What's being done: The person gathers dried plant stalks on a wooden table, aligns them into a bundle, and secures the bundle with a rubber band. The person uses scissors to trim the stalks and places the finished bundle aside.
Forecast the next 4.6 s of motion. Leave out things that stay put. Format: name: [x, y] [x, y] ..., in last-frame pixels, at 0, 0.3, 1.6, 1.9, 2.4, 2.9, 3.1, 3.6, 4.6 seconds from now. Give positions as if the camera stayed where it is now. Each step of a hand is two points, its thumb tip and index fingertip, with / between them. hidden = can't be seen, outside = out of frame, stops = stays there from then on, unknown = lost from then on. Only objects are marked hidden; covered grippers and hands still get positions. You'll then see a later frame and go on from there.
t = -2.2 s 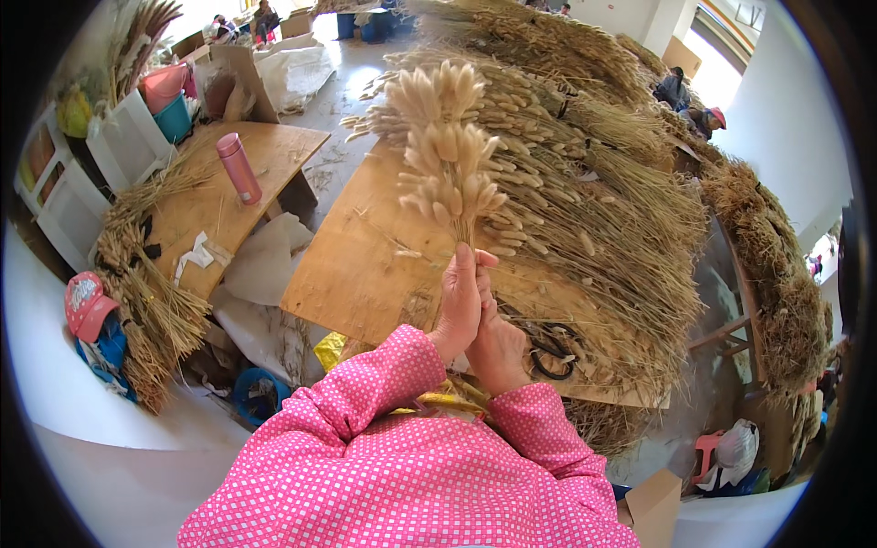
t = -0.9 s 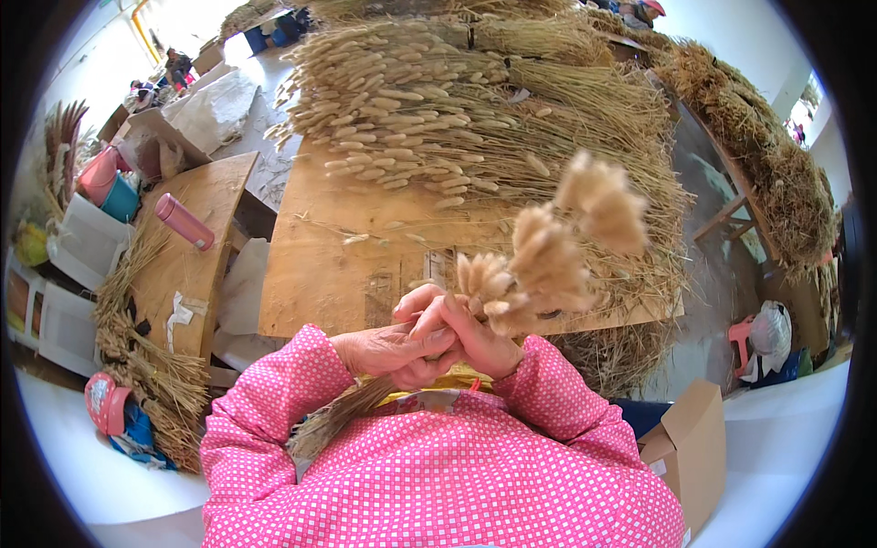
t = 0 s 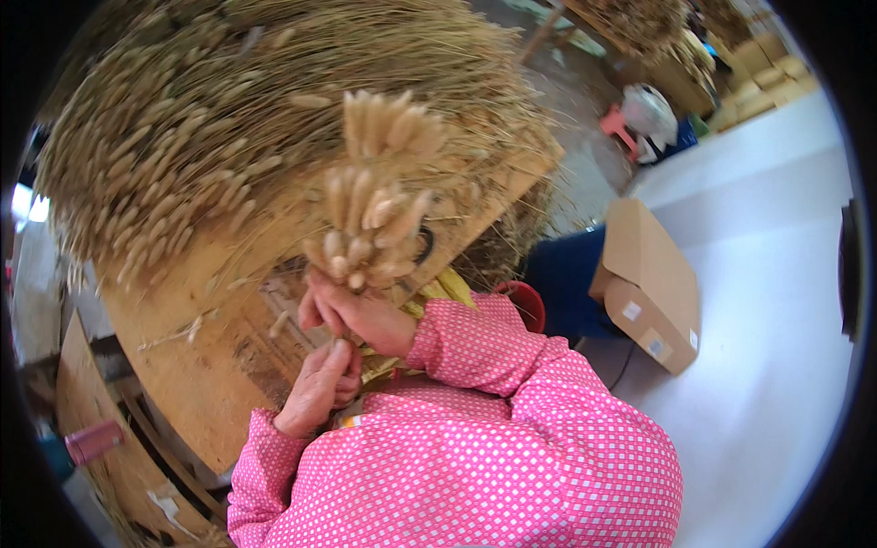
bundle of dried bunny tail grass: [356, 281] [373, 289] [381, 289] [378, 285] [367, 276] [338, 280] [326, 279] [314, 276] [326, 288]
gold twist tie: hidden hidden hidden hidden hidden [568, 202] [575, 289] [511, 304] [358, 332]
left hand: [342, 336]/[353, 365] [367, 341]/[364, 374] [378, 340]/[376, 369] [377, 332]/[372, 363] [370, 326]/[368, 358] [345, 331]/[349, 363] [334, 329]/[342, 360] [325, 316]/[333, 347] [320, 332]/[345, 353]
right hand: [318, 270]/[336, 324] [348, 320]/[351, 318] [512, 286]/[513, 288] [489, 288]/[487, 286] [464, 294]/[472, 297] [594, 223]/[578, 227] [599, 223]/[574, 220] [535, 407]/[513, 409] [463, 246]/[456, 236]

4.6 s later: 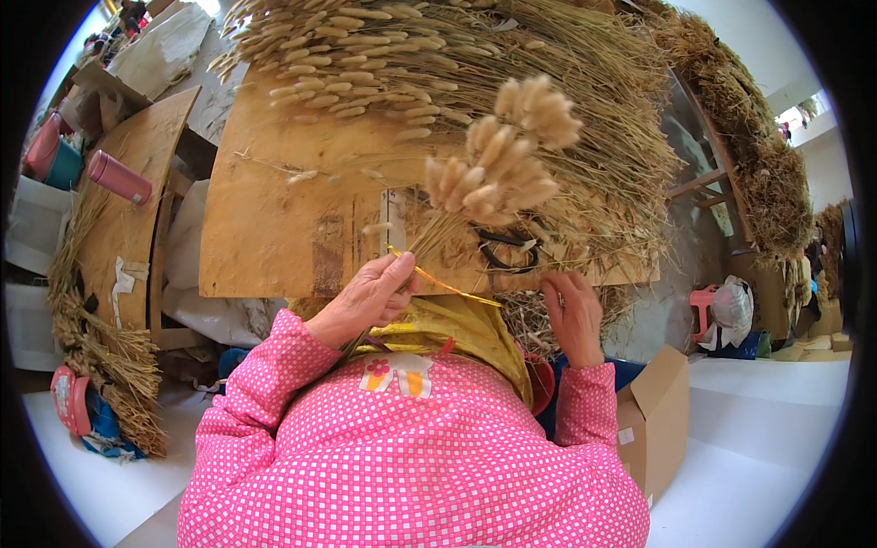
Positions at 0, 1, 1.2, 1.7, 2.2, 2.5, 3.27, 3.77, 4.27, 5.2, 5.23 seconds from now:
bundle of dried bunny tail grass: [441, 230] [437, 214] [467, 244] [441, 233] [450, 233] [457, 237] [456, 234] [456, 228] [456, 232] [435, 231] [434, 230]
gold twist tie: [436, 281] [425, 263] [440, 290] [436, 293] [418, 265] [430, 267] [438, 266] [444, 266] [439, 258] [423, 265] [422, 264]
left hand: [410, 256]/[410, 289] [408, 242]/[414, 278] [426, 267]/[426, 310] [421, 267]/[410, 294] [431, 269]/[434, 279] [421, 253]/[430, 294] [432, 255]/[436, 261] [434, 247]/[441, 259] [423, 242]/[440, 260] [407, 249]/[414, 265] [407, 249]/[413, 265]
right hand: [548, 288]/[548, 277] [496, 221]/[487, 209] [435, 261]/[416, 245] [473, 268]/[459, 254] [431, 290]/[418, 272] [479, 273]/[470, 272] [458, 277]/[453, 273] [461, 284]/[462, 271] [473, 259]/[476, 258] [457, 262]/[463, 256] [466, 260]/[471, 252]

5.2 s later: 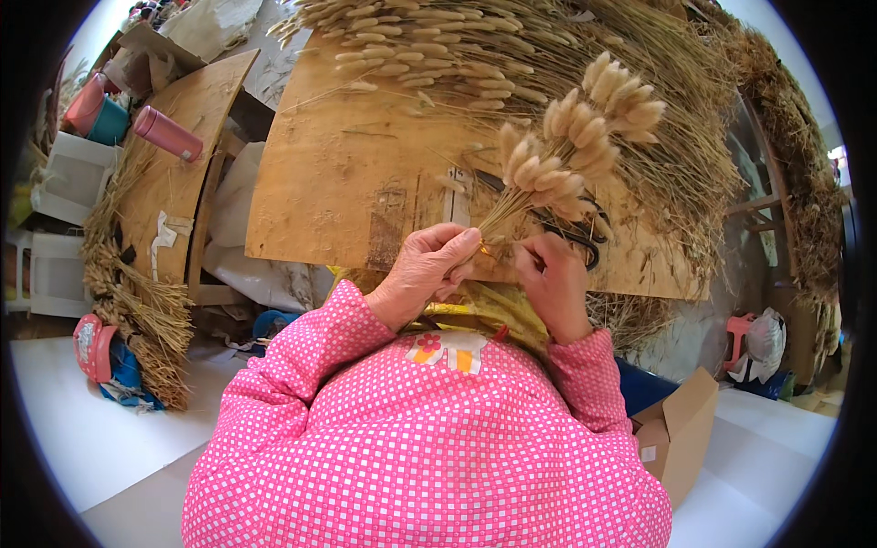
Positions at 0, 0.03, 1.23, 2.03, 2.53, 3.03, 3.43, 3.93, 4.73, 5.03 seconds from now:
bundle of dried bunny tail grass: [502, 216] [501, 215] [475, 169] [479, 173] [480, 185] [489, 184] [492, 180] stops
gold twist tie: [485, 249] [485, 248] [458, 206] [462, 209] [468, 218] [474, 219] [474, 210] [477, 209] [476, 201] [481, 207]
black-handled scissors: [565, 226] [565, 226] [558, 247] [569, 222] [576, 230] stops
left hand: [472, 231]/[476, 249] [471, 231]/[475, 248] [450, 190]/[450, 207] [457, 191]/[453, 217] [463, 198]/[465, 219] [467, 202]/[475, 222] [467, 202]/[473, 224] [472, 208]/[479, 217] [470, 199]/[481, 214] [475, 201]/[484, 217]
right hand: [519, 251]/[525, 246] [528, 250]/[533, 243] [583, 282]/[594, 241] [588, 242]/[592, 216] [480, 235]/[481, 228] [477, 234]/[485, 221] [483, 229]/[487, 220] [481, 228]/[484, 228] [487, 225]/[483, 215] [491, 233]/[483, 221]

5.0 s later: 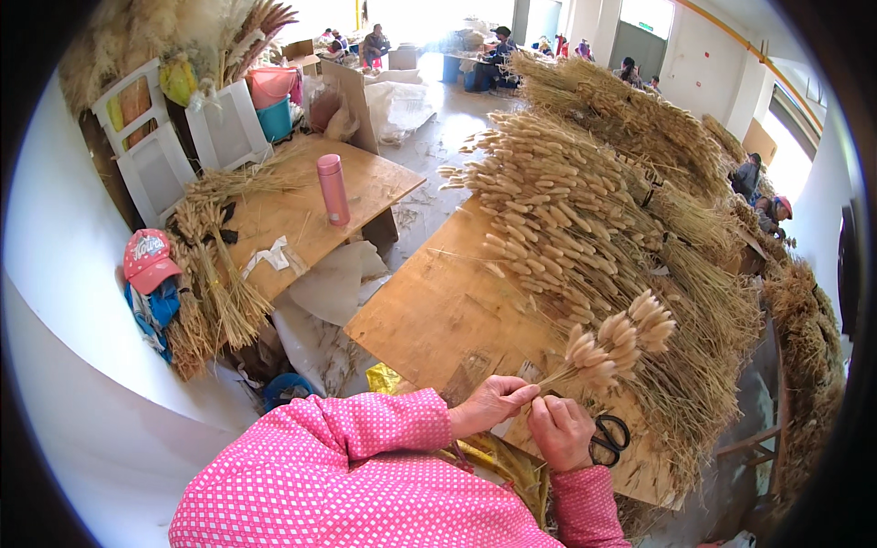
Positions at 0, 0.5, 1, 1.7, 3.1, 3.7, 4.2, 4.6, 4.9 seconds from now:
bundle of dried bunny tail grass: [556, 375] [556, 388] [548, 377] [545, 375] stops
left hand: [535, 387]/[535, 400] [538, 392]/[536, 406] [531, 385]/[532, 395] [527, 386]/[526, 397] [522, 379]/[521, 393] [518, 379]/[522, 395] [521, 383]/[527, 388] [520, 388]/[523, 393] [516, 390]/[524, 384]
right hand: [539, 412]/[539, 401] [543, 416]/[544, 408] [535, 402]/[534, 402] [529, 405]/[535, 396] [524, 406]/[530, 393] [526, 403]/[534, 395] [536, 397]/[531, 399] [522, 409]/[533, 397] [521, 402]/[530, 397]

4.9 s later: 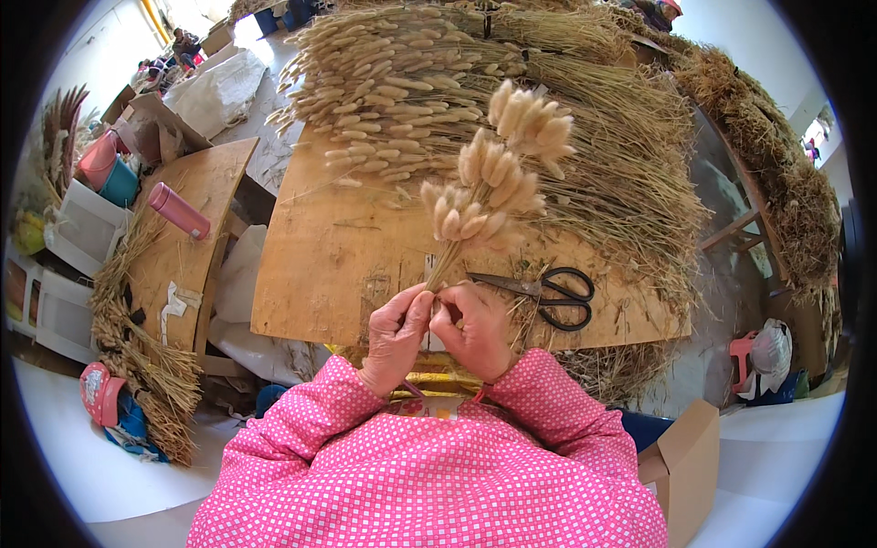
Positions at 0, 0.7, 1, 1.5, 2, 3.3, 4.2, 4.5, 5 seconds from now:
bundle of dried bunny tail grass: [444, 264] [436, 183] [394, 116] [329, 162] [414, 307] [406, 318] [429, 327] [424, 322] [423, 319]
gold twist tie: [433, 293] [418, 211] outside [285, 152] [404, 306] [398, 318] [365, 327] [367, 314] [369, 308]
black-handled scissors: [537, 292] [537, 292] [537, 292] [537, 292] [537, 292] [594, 336] [592, 390] [595, 369] [595, 368]
left hand: [426, 298]/[434, 286] [415, 192]/[437, 237] outside/[483, 6] [478, 277]/[516, 238] [531, 340]/[527, 334] [528, 330]/[526, 326] [506, 340]/[519, 318] [501, 335]/[538, 313] [499, 336]/[538, 316]
right hand: [436, 309]/[442, 300] [369, 347]/[357, 297] [322, 349]/[309, 327] [560, 252]/[577, 243] [535, 359]/[545, 335] [598, 374]/[610, 346] [583, 406]/[575, 413] [584, 378]/[579, 392] [583, 380]/[582, 397]

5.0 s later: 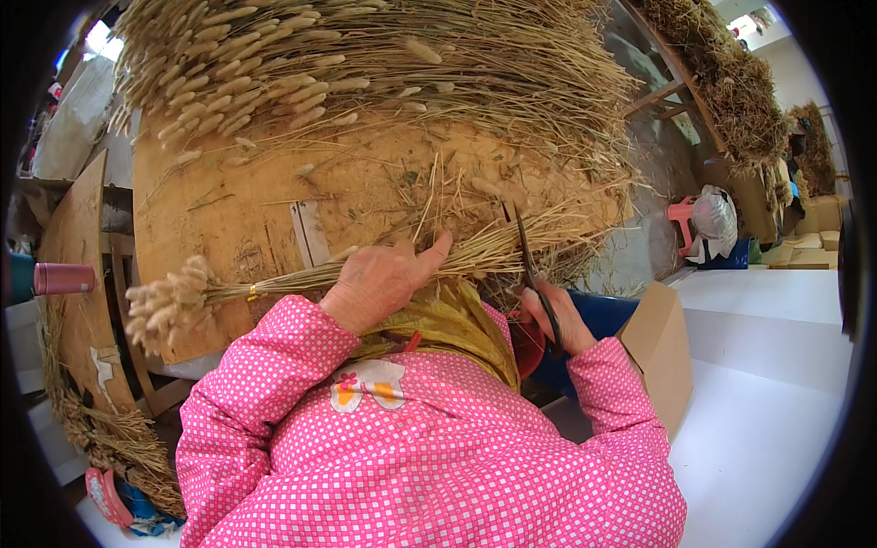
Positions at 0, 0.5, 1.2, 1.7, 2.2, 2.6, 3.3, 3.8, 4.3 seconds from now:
bundle of dried bunny tail grass: [315, 278] [303, 278] [266, 283] [236, 295] [36, 333] [170, 205] [288, 260] [281, 262] [301, 329]
gold twist tie: [254, 290] [254, 289] hidden hidden [179, 449] hidden hidden [265, 298] hidden
black-handled scissors: [530, 274] [532, 287] [491, 263] [485, 209] [485, 200] stops
left hand: [408, 267]/[446, 233] [408, 268]/[440, 228] [346, 263]/[322, 245] [329, 249]/[296, 232] unknown
right hand: [520, 290]/[524, 305] [516, 297]/[521, 311] [487, 286]/[477, 288] [488, 231]/[503, 215] [206, 320]/[144, 202] [259, 218]/[213, 167] [303, 262]/[284, 246] [357, 296]/[346, 266] [343, 240]/[325, 219]

